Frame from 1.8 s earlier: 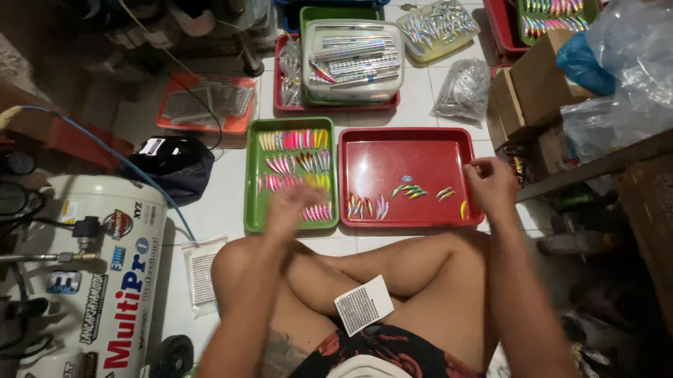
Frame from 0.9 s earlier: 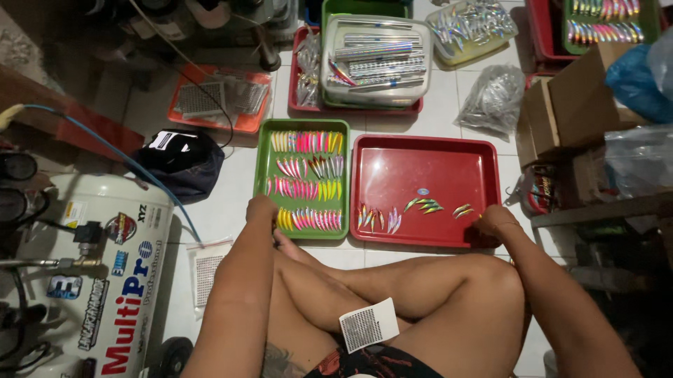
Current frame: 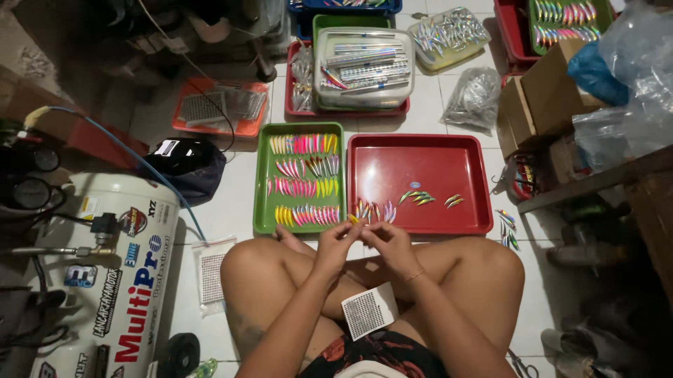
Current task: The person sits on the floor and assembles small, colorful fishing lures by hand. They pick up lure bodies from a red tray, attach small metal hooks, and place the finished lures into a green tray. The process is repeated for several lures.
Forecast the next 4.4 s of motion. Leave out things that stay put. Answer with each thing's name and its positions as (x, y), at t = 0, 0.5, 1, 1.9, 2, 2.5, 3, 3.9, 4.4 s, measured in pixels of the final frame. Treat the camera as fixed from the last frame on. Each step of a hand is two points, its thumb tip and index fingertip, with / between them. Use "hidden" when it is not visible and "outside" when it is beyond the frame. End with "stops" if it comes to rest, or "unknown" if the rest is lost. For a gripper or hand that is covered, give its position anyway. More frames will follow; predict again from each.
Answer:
yellow fishing lure: (353, 219) (354, 216) (364, 220) (361, 218) (361, 218) (364, 219) (369, 223) (369, 222) (357, 216)
left hand: (365, 222)/(363, 222) (360, 222)/(362, 216) (368, 227)/(367, 220) (365, 225)/(365, 220) (366, 226)/(364, 220) (367, 226)/(367, 220) (374, 233)/(373, 224) (373, 230)/(373, 224) (363, 223)/(364, 218)
right hand: (362, 234)/(364, 229) (382, 226)/(386, 209) (375, 221)/(386, 212) (372, 226)/(374, 223) (373, 227)/(375, 224) (377, 226)/(379, 224) (374, 223)/(376, 219) (396, 215)/(393, 212) (375, 228)/(375, 223)

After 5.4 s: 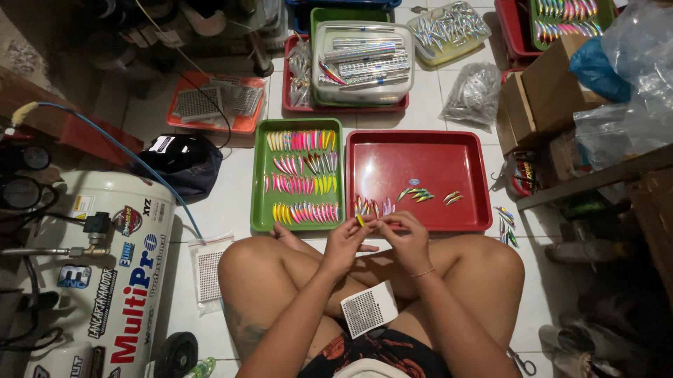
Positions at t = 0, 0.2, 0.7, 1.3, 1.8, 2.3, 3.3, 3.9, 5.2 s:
yellow fishing lure: (361, 220) (368, 224) (370, 225) (370, 225) (369, 226) hidden hidden (271, 213) (271, 213)
dark green and gold fishing lure: (454, 200) (454, 200) (454, 200) (454, 200) (454, 200) (454, 200) (443, 198) hidden (388, 254)
left hand: (370, 226)/(371, 216) (376, 229)/(377, 220) (376, 232)/(380, 223) (377, 232)/(380, 225) (377, 236)/(381, 226) (362, 206)/(347, 205) (261, 202)/(259, 203) (317, 189)/(319, 189) (391, 266)/(396, 247)
right hand: (378, 223)/(381, 221) (371, 227)/(375, 222) (373, 229)/(375, 224) (373, 230)/(373, 225) (372, 228)/(374, 223) (462, 160)/(465, 163) (437, 196)/(446, 200) (435, 185)/(447, 182) (409, 261)/(422, 260)

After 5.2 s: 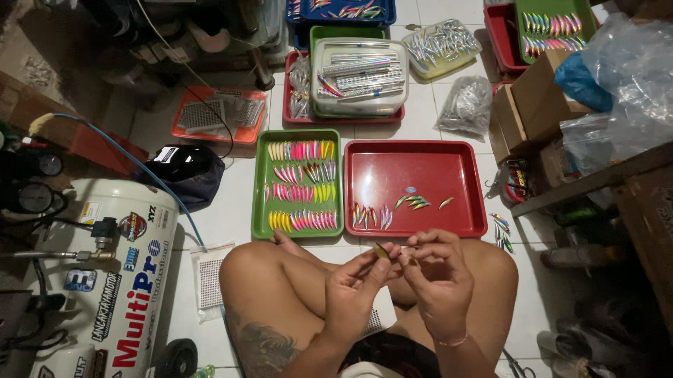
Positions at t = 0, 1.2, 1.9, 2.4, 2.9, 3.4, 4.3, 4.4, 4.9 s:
dark green and gold fishing lure: (382, 251) (372, 244) (373, 246) (385, 251) (384, 251) (380, 249) (370, 242) stops
left hand: (385, 263)/(390, 246) (372, 256)/(380, 242) (380, 259)/(384, 244) (387, 264)/(389, 252) (387, 265)/(387, 248) (385, 269)/(388, 260) (380, 256)/(370, 243) (380, 254)/(369, 242) (374, 259)/(372, 248)
right hand: (402, 258)/(414, 257) (396, 253)/(406, 241) (397, 254)/(400, 251) (385, 256)/(390, 251) (386, 258)/(391, 252) (386, 256)/(389, 251) (395, 259)/(395, 254) (393, 257)/(395, 252) (393, 250)/(396, 252)

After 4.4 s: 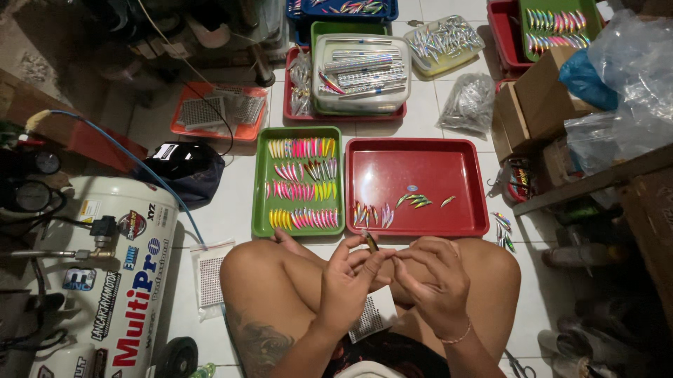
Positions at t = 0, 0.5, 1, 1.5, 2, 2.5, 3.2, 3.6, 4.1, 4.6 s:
dark green and gold fishing lure: (371, 243) (370, 244) (370, 246) (373, 248) (382, 256) (383, 256) (382, 253) (303, 187) hidden hidden
left hand: (382, 254)/(371, 242) (376, 259)/(374, 248) (376, 260)/(379, 246) (376, 260)/(381, 242) (385, 266)/(388, 254) (384, 264)/(389, 250) (385, 271)/(387, 256) (301, 180)/(300, 179) (263, 207)/(260, 205) (264, 208)/(263, 209)
right hand: (396, 257)/(398, 252) (396, 250)/(399, 252) (396, 252)/(398, 249) (400, 253)/(403, 251) (386, 259)/(387, 257) (388, 262)/(388, 255) (388, 262)/(389, 255) (448, 190)/(438, 203) (409, 185)/(412, 181) (404, 191)/(405, 188)

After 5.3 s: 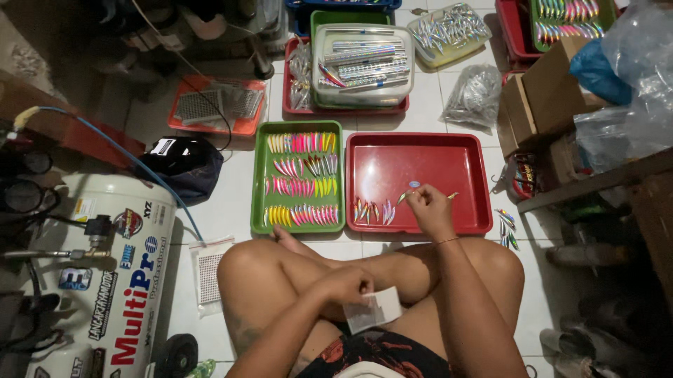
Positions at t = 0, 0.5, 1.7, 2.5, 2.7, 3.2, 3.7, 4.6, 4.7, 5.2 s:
white sheet of lure eye stickers: (372, 310) (361, 233) (354, 226) (354, 229) (354, 229) (354, 227) (354, 226) (355, 226) (357, 226) (377, 282)
left hand: (367, 303)/(367, 297) (359, 229)/(355, 223) (358, 230)/(356, 234) (356, 229)/(355, 214) (357, 230)/(356, 215) (355, 227)/(356, 216) (355, 225)/(356, 216) (356, 232)/(357, 215) (355, 230)/(355, 216) (378, 284)/(379, 272)
right hand: (410, 195)/(417, 204) (377, 215)/(380, 202) (372, 218)/(374, 215) (366, 226)/(365, 212) (366, 226)/(366, 211) (369, 222)/(377, 199) (372, 221)/(374, 205) (369, 224)/(373, 209) (378, 213)/(385, 200) (447, 165)/(458, 152)

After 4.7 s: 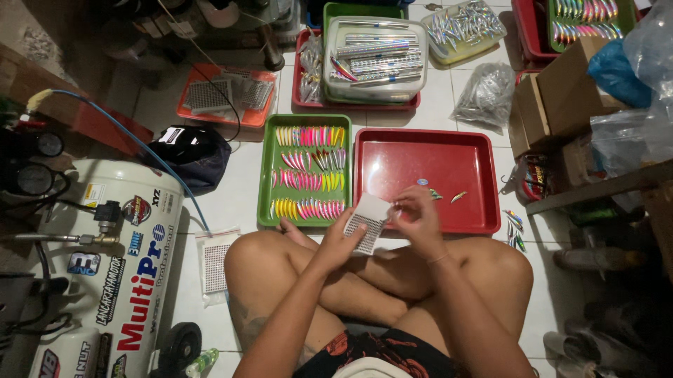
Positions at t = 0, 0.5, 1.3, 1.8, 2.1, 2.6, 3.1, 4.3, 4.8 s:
green patterned fishing lure: (434, 198) (434, 198) (433, 198) (433, 198) (433, 199) (403, 186) (359, 218) stops
white sheet of lure eye stickers: (367, 223) (385, 279) (385, 283) (385, 293) stops
left hand: (365, 226)/(365, 212) (385, 281)/(387, 269) (371, 261)/(375, 259) (370, 241)/(370, 239) (370, 242)/(371, 239) (368, 226)/(370, 225) (364, 222)/(360, 218) stops
right hand: (390, 210)/(397, 197) (461, 164)/(472, 152) (421, 187)/(427, 200) (430, 191)/(435, 203) (429, 201)/(435, 205) (396, 191)/(403, 194) (371, 233)/(371, 228) (373, 224)/(372, 220) (377, 229)/(378, 225)

